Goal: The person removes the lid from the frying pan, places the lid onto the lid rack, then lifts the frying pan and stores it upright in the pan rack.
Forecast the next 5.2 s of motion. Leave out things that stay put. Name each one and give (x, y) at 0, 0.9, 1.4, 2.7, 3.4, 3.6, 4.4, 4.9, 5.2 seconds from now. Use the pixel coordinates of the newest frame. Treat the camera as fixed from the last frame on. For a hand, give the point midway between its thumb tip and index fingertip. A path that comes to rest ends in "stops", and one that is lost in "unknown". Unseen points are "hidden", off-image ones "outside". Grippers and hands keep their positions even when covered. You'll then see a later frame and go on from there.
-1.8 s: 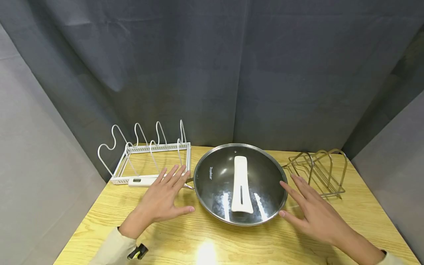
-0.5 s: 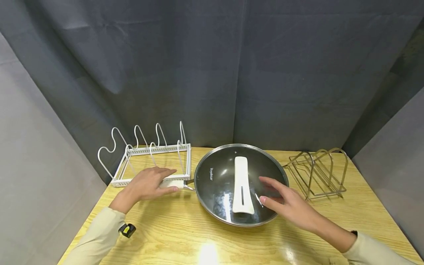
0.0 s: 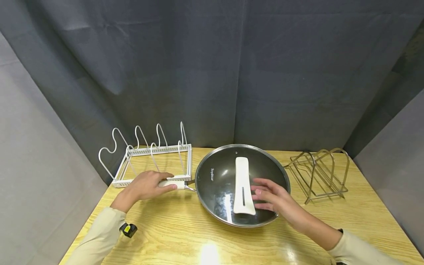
glass lid with white handle: (242, 185) (243, 185) (243, 185) (242, 184) (242, 183) (242, 182) (244, 173) (253, 163) (261, 158)
right hand: (260, 183) (249, 188) (239, 193) (240, 191) (242, 189) (242, 189) (244, 184) (252, 177) (257, 174)

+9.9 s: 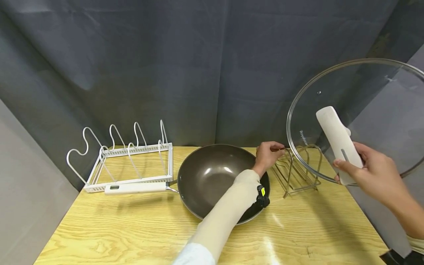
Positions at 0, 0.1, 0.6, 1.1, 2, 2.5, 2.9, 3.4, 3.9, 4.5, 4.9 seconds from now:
glass lid with white handle: (359, 123) (359, 123) (358, 126) (350, 130) (338, 134) (334, 138) (331, 138) (329, 139) (327, 139) stops
right hand: (340, 152) (340, 153) (339, 155) (333, 158) (324, 160) (321, 163) (318, 162) (317, 164) stops

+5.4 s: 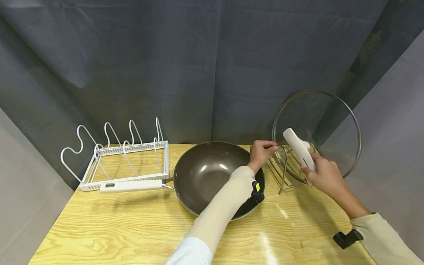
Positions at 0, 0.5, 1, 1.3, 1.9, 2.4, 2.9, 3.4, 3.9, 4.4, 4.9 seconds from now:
glass lid with white handle: (316, 138) (313, 138) (312, 138) (310, 139) (306, 139) (303, 141) (300, 142) stops
left hand: (282, 146) (281, 146) (281, 146) (281, 146) (282, 146) (280, 145) (279, 146) (278, 148) (278, 148) (271, 141) (250, 135)
right hand: (306, 162) (307, 161) (305, 161) (303, 161) (303, 163) (299, 163) stops

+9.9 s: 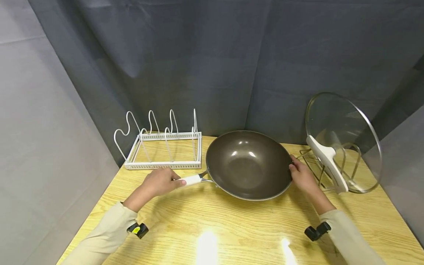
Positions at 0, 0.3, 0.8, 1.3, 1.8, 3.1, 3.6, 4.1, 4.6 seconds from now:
left hand: (190, 181) (192, 184) (193, 188) (195, 193) (197, 197) (206, 205) (211, 208) (219, 212) (228, 217)
right hand: (295, 158) (294, 155) (291, 152) (289, 148) (286, 146) (280, 140) (277, 139) (274, 136) (270, 134)

